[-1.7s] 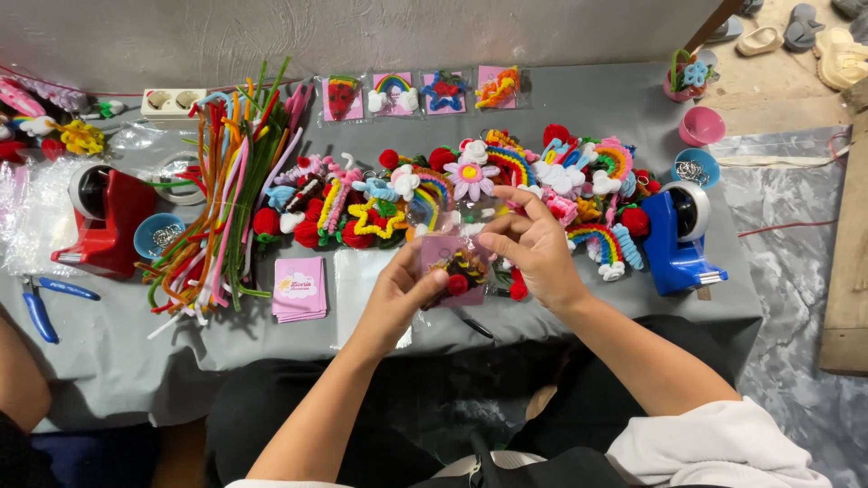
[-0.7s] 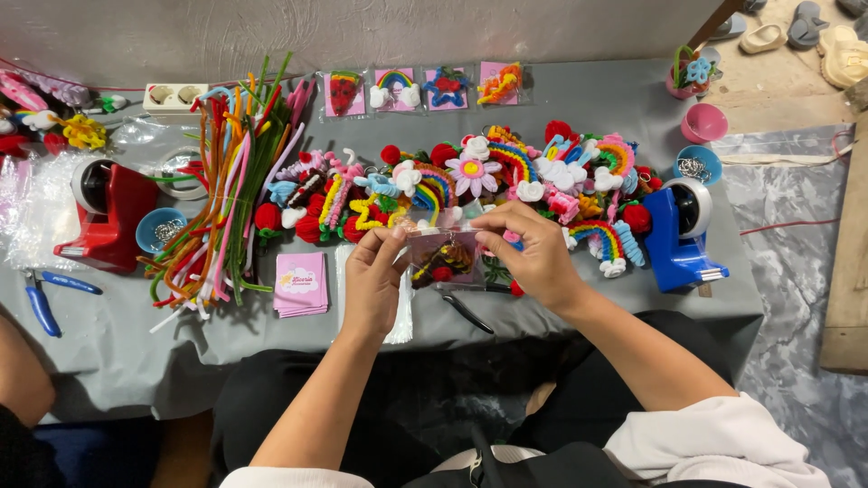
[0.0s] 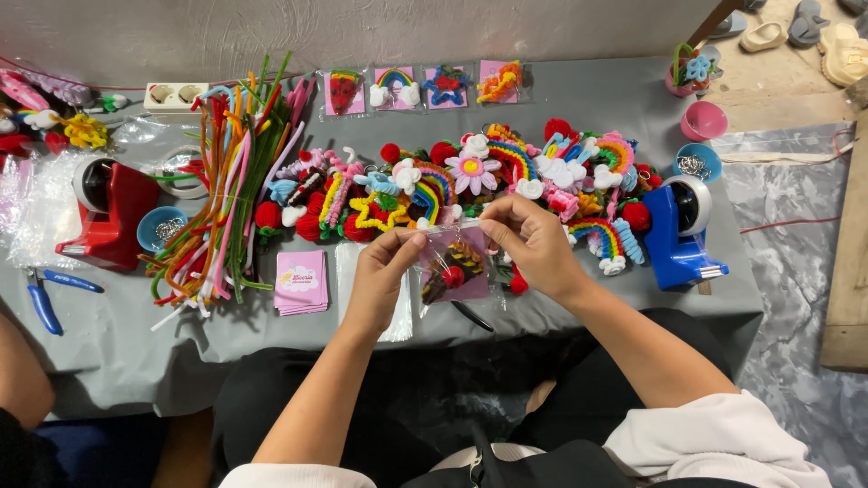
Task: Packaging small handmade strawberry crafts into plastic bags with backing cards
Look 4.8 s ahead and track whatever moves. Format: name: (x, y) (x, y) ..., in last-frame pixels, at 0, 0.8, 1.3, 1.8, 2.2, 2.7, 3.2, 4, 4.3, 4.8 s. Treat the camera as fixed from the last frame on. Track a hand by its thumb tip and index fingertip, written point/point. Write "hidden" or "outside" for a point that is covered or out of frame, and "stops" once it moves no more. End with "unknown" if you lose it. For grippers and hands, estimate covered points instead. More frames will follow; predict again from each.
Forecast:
clear plastic bag with pink card and pipe-cleaner craft: (453, 264) (438, 261) (438, 260) (437, 260) (445, 263) (446, 264) (447, 266) (429, 246) (416, 238) (412, 236)
left hand: (424, 236)/(430, 236) (408, 226)/(433, 235) (405, 226)/(431, 238) (407, 229)/(430, 235) (412, 228)/(440, 237) (413, 231)/(441, 242) (413, 231)/(443, 244) (392, 219)/(422, 221) (382, 220)/(404, 211) (373, 219)/(393, 209)
right hand: (486, 222)/(478, 219) (446, 296)/(437, 213) (446, 291)/(433, 217) (455, 275)/(456, 202) (445, 292)/(432, 237) (446, 295)/(432, 239) (447, 296)/(433, 241) (455, 273)/(468, 191) (454, 260)/(455, 260) (453, 267)/(458, 272)

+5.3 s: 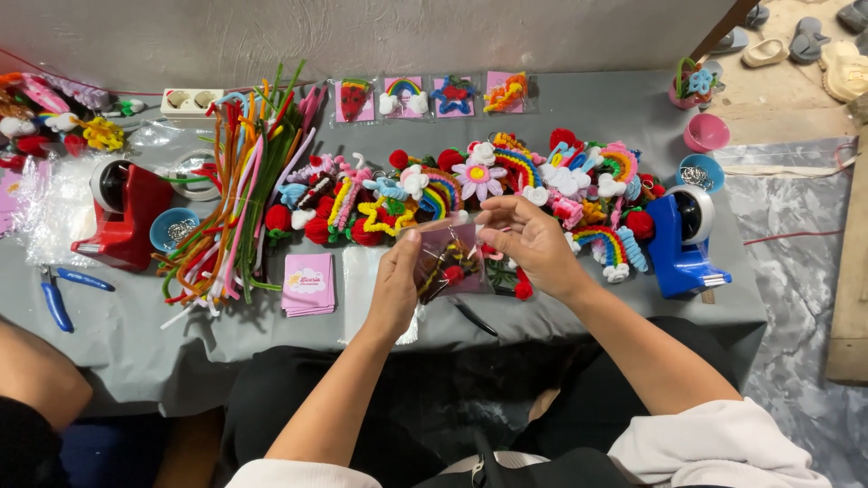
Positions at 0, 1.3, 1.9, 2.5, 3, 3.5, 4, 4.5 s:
clear plastic bag with pink card and pipe-cleaner craft: (448, 258) (464, 259) (463, 255) (471, 253) (456, 246) (451, 248) stops
left hand: (414, 229)/(445, 221) (485, 276)/(462, 236) (433, 245)/(435, 232) (438, 241)/(437, 250) (420, 239)/(417, 245) (415, 241)/(412, 247) stops
right hand: (480, 235)/(481, 203) (472, 242)/(466, 249) (494, 230)/(509, 200) (500, 240)/(506, 235) (710, 210)/(712, 211) (719, 275)/(719, 264) (729, 272)/(727, 268) (725, 287)/(724, 285)

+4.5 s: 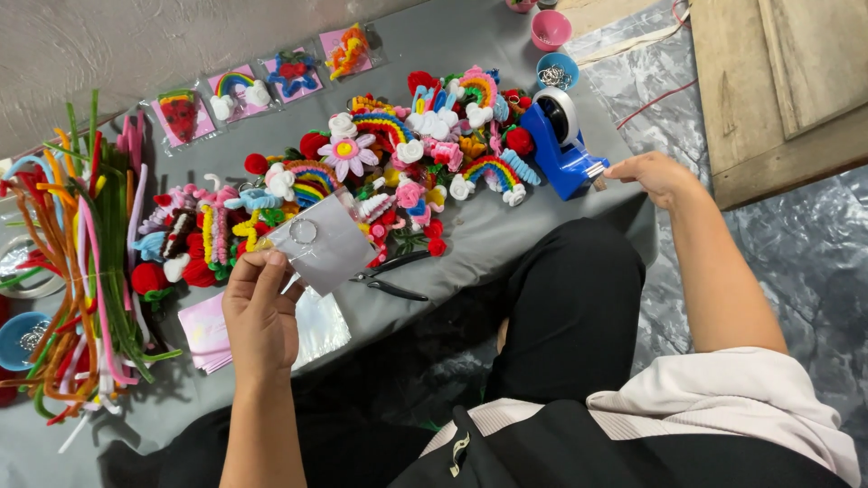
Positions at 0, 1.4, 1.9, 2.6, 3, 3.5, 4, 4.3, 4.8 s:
clear plastic bag with pink card and pipe-cleaner craft: (323, 244) (331, 229) (340, 227) (338, 230) (332, 228) (336, 242) (341, 228) (330, 238) (344, 242)
left hand: (279, 254)/(278, 262) (300, 236)/(304, 245) (313, 238)/(318, 243) (307, 237)/(310, 243) (296, 236)/(298, 243) (275, 234)/(293, 241) (359, 252)/(321, 219) (367, 244)/(318, 210) (313, 237)/(319, 227)
right hand: (606, 174)/(607, 171) (362, 219)/(363, 213) (347, 219)/(351, 214) (342, 225)/(363, 204) (350, 196)/(346, 172) (351, 207)/(355, 208) (355, 206)/(361, 208) (345, 221)/(332, 234) (357, 216)/(341, 204)

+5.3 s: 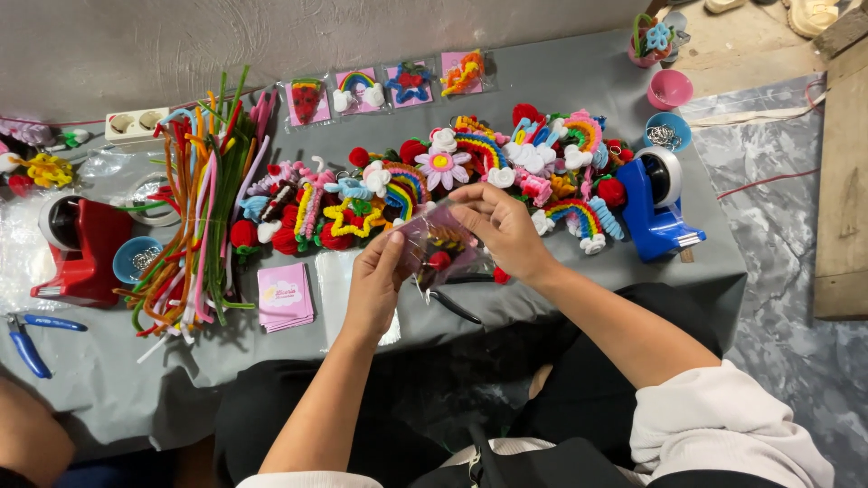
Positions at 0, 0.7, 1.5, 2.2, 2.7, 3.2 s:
clear plastic bag with pink card and pipe-cleaner craft: (437, 244) (407, 221) (412, 222) (400, 224) (411, 252) (406, 255)
left hand: (399, 233)/(413, 226) (361, 229)/(378, 223) (371, 231)/(383, 210) (353, 230)/(365, 210) (365, 234)/(391, 229) (360, 236)/(381, 248)
right hand: (454, 211)/(450, 198) (451, 225)/(450, 227) (418, 277)/(424, 268) (453, 231)/(444, 235) (426, 283)/(410, 218) (419, 281)/(404, 210)

